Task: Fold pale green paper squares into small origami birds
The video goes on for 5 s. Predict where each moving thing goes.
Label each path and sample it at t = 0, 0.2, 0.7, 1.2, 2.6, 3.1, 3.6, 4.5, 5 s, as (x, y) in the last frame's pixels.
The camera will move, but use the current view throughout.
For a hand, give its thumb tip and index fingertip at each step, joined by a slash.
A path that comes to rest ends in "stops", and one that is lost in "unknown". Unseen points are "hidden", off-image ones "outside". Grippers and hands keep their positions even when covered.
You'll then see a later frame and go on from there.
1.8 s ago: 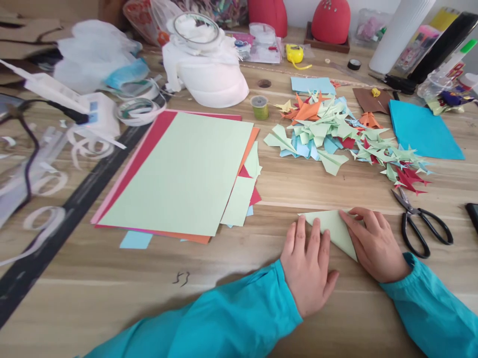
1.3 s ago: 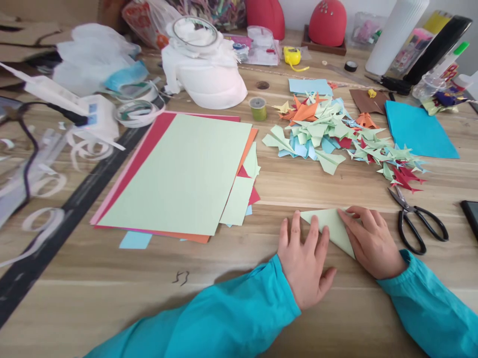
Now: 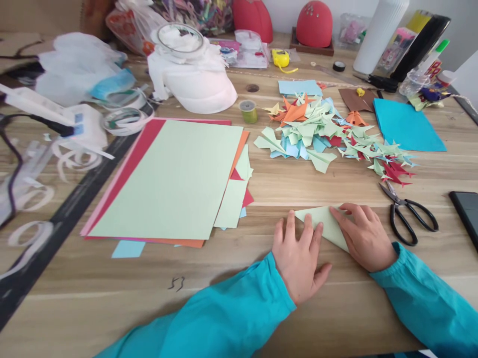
left hand: (331, 264)/(322, 223) (331, 264)/(323, 224) (323, 255)/(320, 216) (319, 248)/(310, 210) (325, 280)/(329, 231) (327, 285)/(336, 236) (332, 306)/(345, 255) (317, 228)/(318, 215) (299, 205)/(311, 191)
right hand: (344, 226)/(330, 209) (344, 225)/(330, 211) (345, 224)/(334, 209) (343, 224)/(334, 209) (344, 223)/(334, 209) (344, 222)/(333, 210) (345, 222)/(334, 210) (323, 246)/(322, 232) (323, 245)/(318, 229)

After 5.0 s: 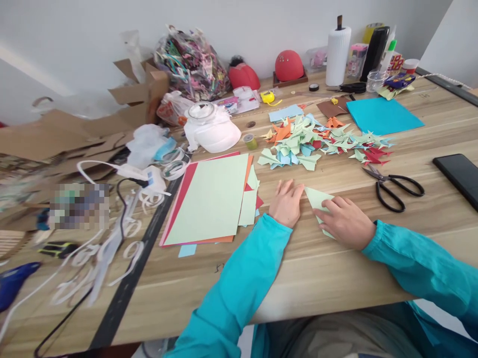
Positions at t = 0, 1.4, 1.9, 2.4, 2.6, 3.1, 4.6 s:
folded pale green paper square: (319, 202) (328, 208) (323, 206) (314, 200) (312, 199) (317, 213) (324, 204)
left hand: (297, 198)/(305, 186) (300, 197)/(309, 191) (301, 199)/(310, 192) (324, 225)/(323, 220) (324, 228)/(325, 223) (327, 233)/(325, 230) (310, 210)/(316, 201)
right hand: (321, 225)/(316, 214) (321, 245)/(321, 227) (329, 220)/(325, 215) (326, 213)/(315, 203) (320, 208)/(309, 198) (313, 200)/(301, 190) (329, 185)/(336, 178)

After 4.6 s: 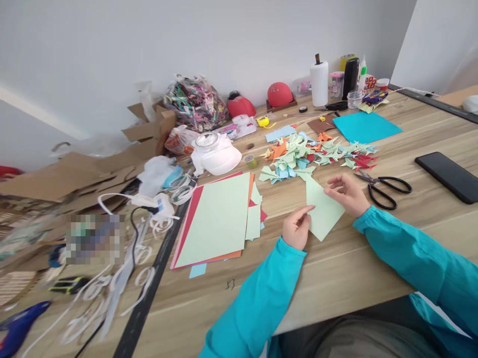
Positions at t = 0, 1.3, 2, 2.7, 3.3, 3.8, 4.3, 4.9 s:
folded pale green paper square: (322, 209) (308, 194) (313, 197) (321, 214) (321, 219) (321, 218) (318, 217) (318, 206)
left hand: (310, 216)/(315, 207) (304, 209)/(305, 208) (306, 208)/(304, 205) (314, 216)/(311, 215) (315, 217)/(315, 215) (313, 217)/(312, 217) (310, 214)/(308, 216) (314, 215)/(306, 207)
right hand: (323, 191)/(330, 185) (327, 200)/(315, 192) (316, 207)/(318, 202) (314, 210)/(315, 208) (312, 219)/(313, 216) (322, 194)/(323, 201) (323, 190)/(319, 194) (314, 211)/(312, 207)

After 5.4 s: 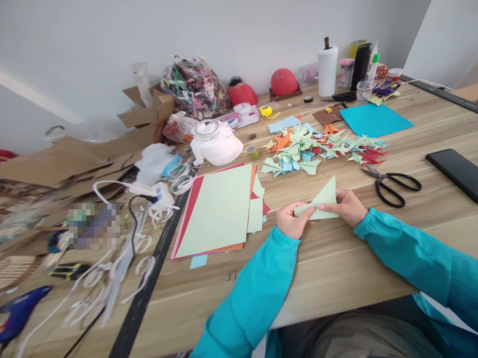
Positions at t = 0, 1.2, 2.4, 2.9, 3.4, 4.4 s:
right hand: (320, 208)/(317, 202) (325, 200)/(324, 193) (319, 214)/(317, 209) (315, 213)/(323, 217) (317, 211)/(326, 213) (317, 212)/(325, 217)

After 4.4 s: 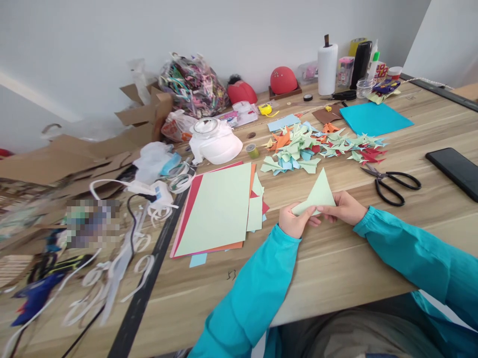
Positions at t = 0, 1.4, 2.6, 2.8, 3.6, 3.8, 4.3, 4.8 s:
left hand: (320, 206)/(316, 208) (315, 211)/(309, 203) (308, 210)/(316, 208) (315, 212)/(317, 209) (290, 202)/(296, 196) (310, 208)/(315, 204) (306, 208)/(312, 209) (302, 208)/(309, 206)
right hand: (317, 210)/(325, 216) (318, 212)/(328, 212) (321, 207)/(317, 209) (321, 208)/(317, 211) (332, 190)/(329, 193) (326, 201)/(321, 205) (326, 200)/(320, 203) (324, 202)/(318, 202)

